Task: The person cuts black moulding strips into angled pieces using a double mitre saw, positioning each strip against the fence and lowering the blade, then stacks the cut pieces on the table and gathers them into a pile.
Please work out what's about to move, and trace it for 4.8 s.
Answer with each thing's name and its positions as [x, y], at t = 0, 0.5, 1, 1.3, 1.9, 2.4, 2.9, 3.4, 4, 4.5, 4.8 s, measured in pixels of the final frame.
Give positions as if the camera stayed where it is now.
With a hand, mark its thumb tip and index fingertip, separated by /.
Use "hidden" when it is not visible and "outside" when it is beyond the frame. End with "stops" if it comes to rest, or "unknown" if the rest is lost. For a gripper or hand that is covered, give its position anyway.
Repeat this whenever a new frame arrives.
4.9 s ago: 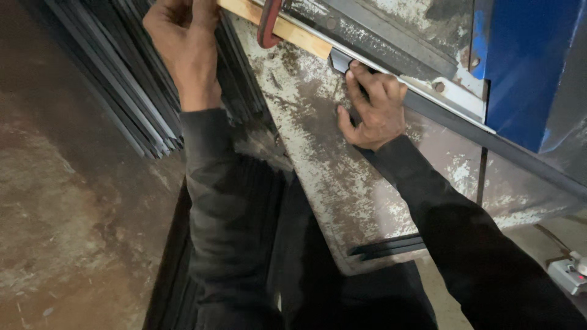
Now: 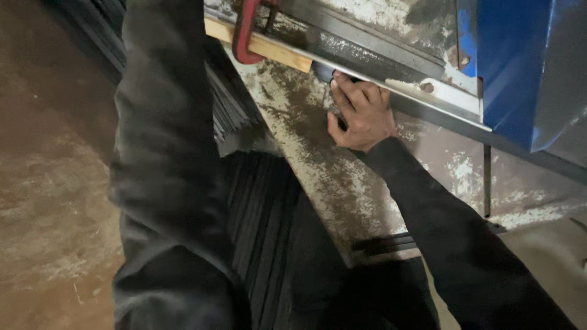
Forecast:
long black moulding strip: [477, 138] [475, 133] [489, 138] [497, 142] [516, 146] [527, 147] [547, 149] [569, 160] [558, 157] [560, 163] [531, 148]
short black mitred moulding piece: hidden hidden hidden [356, 147] [380, 162] [344, 155] [352, 148] [310, 125] [355, 137] [373, 183] [373, 183]
right hand: [333, 116]/[336, 85] [336, 116]/[337, 84] [335, 107]/[336, 76] [333, 98]/[333, 68] [402, 138]/[404, 114] [536, 161]/[554, 144] [551, 150]/[557, 141] [553, 152]/[566, 138] [549, 157]/[564, 139] [553, 158]/[566, 145] [534, 150]/[546, 137]

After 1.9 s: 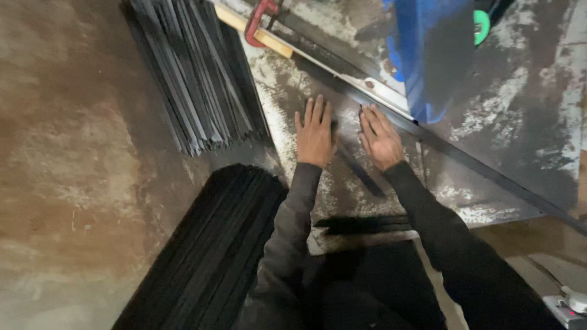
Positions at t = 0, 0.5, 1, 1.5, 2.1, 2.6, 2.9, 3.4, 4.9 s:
long black moulding strip: [440, 145] [461, 161] [472, 159] [484, 166] [477, 163] [474, 163] [454, 151] [451, 152] [488, 266]
short black mitred moulding piece: [349, 161] [333, 164] [348, 182] [324, 172] [369, 194] [352, 212] stops
left hand: [336, 133]/[328, 108] [326, 168]/[317, 141] [327, 186]/[328, 172] [335, 181]/[327, 174] [381, 189]/[383, 192] [364, 94]/[336, 69] [347, 91]/[322, 66] [371, 110]/[334, 81] [379, 235]/[363, 212]
right hand: [362, 135]/[362, 114] [476, 181]/[486, 166] [482, 168]/[485, 160] [480, 166]/[487, 154] [479, 171]/[487, 155] [485, 175]/[492, 163] [472, 169]/[478, 157] [472, 173]/[478, 162] [473, 254]/[478, 245]

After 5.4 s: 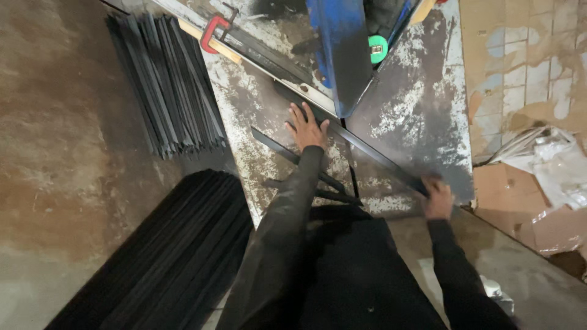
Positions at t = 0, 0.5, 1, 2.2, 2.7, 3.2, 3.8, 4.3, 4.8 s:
long black moulding strip: [367, 149] [329, 116] [334, 113] [409, 228] [339, 159] [319, 136] [321, 134] [313, 133] [315, 139]
left hand: [329, 119]/[303, 100] [292, 86]/[262, 66] [317, 104]/[287, 77] [333, 234]/[318, 213] [347, 171]/[326, 153] [324, 140]/[300, 122] [340, 151]/[305, 125] [334, 151]/[300, 125] [340, 159]/[306, 133]
right hand: [414, 192]/[421, 173] [403, 167]/[404, 156] [410, 164]/[410, 156] [442, 254]/[442, 246] [384, 189]/[393, 180] [368, 164]/[368, 158] [372, 161]/[374, 157] [446, 214]/[447, 214] [472, 256]/[472, 256]

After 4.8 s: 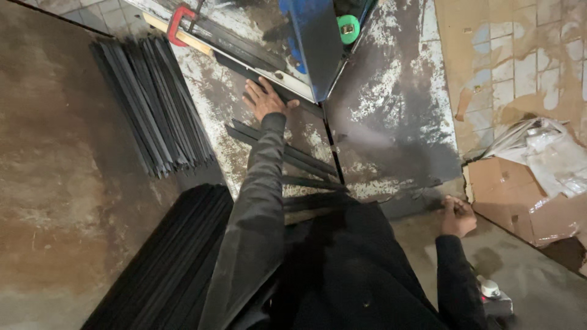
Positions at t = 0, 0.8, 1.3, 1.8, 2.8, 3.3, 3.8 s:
long black moulding strip: [269, 84] [287, 138] [290, 153] [355, 190] [355, 106] [353, 106] [355, 102]
left hand: [299, 105]/[258, 79] [291, 153]/[286, 128] [309, 160]/[313, 152] [344, 194]/[341, 189] [325, 156]/[320, 153] [326, 151]/[323, 150] [327, 150]/[323, 149]
right hand: [450, 196]/[450, 196] [357, 190]/[349, 183] [331, 177]/[343, 143] [375, 205]/[374, 189] [363, 90]/[377, 63] [365, 83]/[378, 57] [343, 133]/[360, 94]

